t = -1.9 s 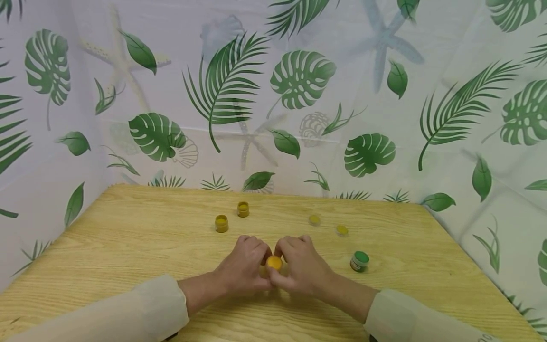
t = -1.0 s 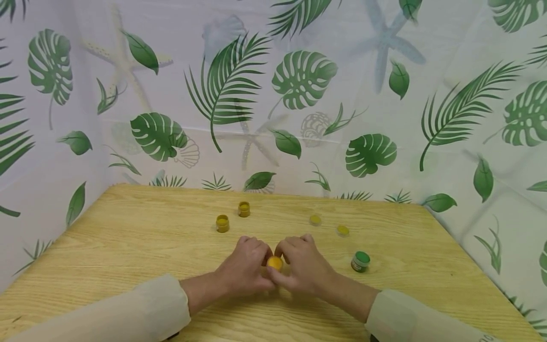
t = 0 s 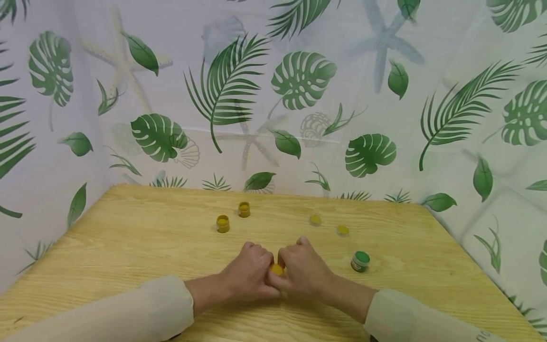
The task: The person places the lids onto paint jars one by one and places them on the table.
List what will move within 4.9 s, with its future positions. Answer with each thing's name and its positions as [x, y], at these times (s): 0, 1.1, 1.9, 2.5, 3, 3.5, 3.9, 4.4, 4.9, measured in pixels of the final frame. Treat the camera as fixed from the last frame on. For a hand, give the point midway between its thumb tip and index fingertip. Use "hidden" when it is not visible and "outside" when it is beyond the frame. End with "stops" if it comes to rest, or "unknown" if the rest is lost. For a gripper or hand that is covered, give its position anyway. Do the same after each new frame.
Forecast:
paint jar with bright yellow lid: [277, 270] [324, 255] [330, 258] stops
ochre paint jar: [223, 224] [223, 224] [223, 224] [223, 223] [223, 223] [232, 231] [245, 244] [263, 256] [269, 260]
ochre jar lid: [343, 230] [343, 230] [342, 229] [342, 229] [342, 228] [336, 232] [318, 240] [294, 254] [288, 254]
left hand: [283, 273] [236, 231] [231, 225] [233, 225] [233, 224] [241, 231] [253, 243] [269, 256] [275, 259]
right hand: [285, 264] [328, 248] [344, 224] [347, 228] [347, 228] [340, 230] [323, 238] [303, 251] [295, 251]

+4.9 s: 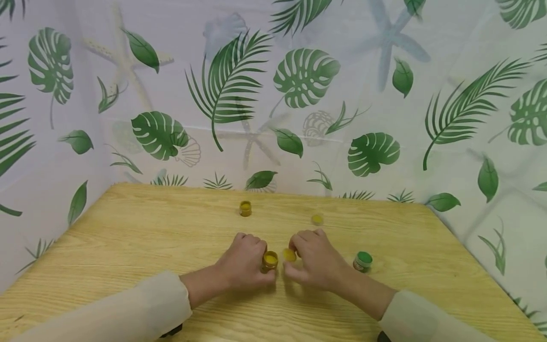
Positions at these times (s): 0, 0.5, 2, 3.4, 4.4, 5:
ochre jar lid: [290, 255] [278, 259] [275, 262] stops
right hand: [297, 251] [288, 254] [284, 260] [283, 256] [287, 262] [284, 258]

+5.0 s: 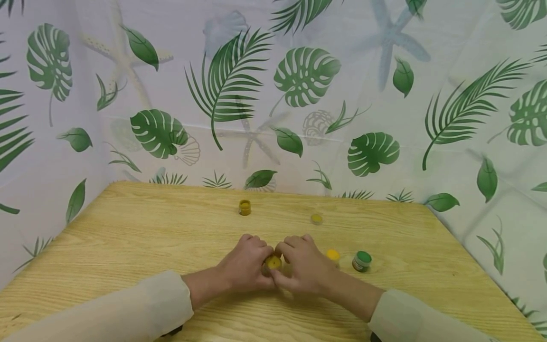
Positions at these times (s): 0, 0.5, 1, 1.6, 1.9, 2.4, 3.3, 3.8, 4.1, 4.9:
left hand: [281, 264] [282, 266] [282, 269] [283, 265] [282, 266] [281, 268] [282, 268] [282, 272] [285, 267] [286, 277]

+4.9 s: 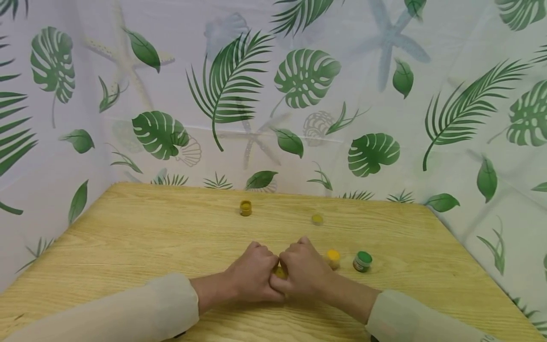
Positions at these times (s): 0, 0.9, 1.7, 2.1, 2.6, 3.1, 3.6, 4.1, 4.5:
ochre paint jar: [279, 274] [278, 269] [284, 262] [295, 257] [305, 253] [310, 253] [320, 254] [323, 258] [323, 258]
ochre jar lid: [280, 271] [278, 267] [284, 258] [295, 253] [306, 249] [311, 247] [321, 249] [324, 253] [324, 253]
left hand: [287, 277] [283, 274] [281, 260] [271, 246] [252, 224] [245, 214] [248, 212] [252, 211] [255, 210]
right hand: [289, 266] [291, 262] [295, 255] [303, 251] [313, 246] [318, 246] [328, 247] [329, 219] [327, 216]

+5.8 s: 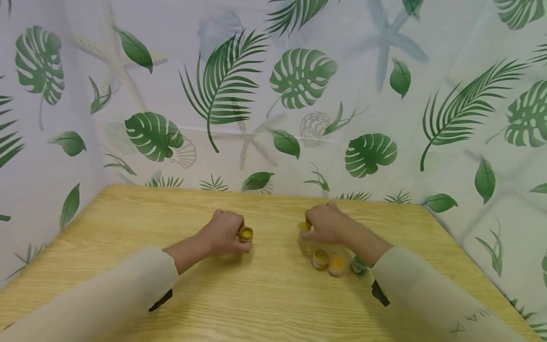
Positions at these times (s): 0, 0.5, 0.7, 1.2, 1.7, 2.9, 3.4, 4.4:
ochre paint jar: [245, 235] [252, 259] [259, 271] [265, 279] stops
ochre jar lid: [304, 226] [291, 251] [288, 257] [279, 270] [274, 272] [270, 276] stops
left hand: [255, 234] [262, 258] [267, 268] [274, 274] stops
right hand: [312, 226] [301, 248] [300, 254] [290, 265] [284, 267] [279, 271] stops

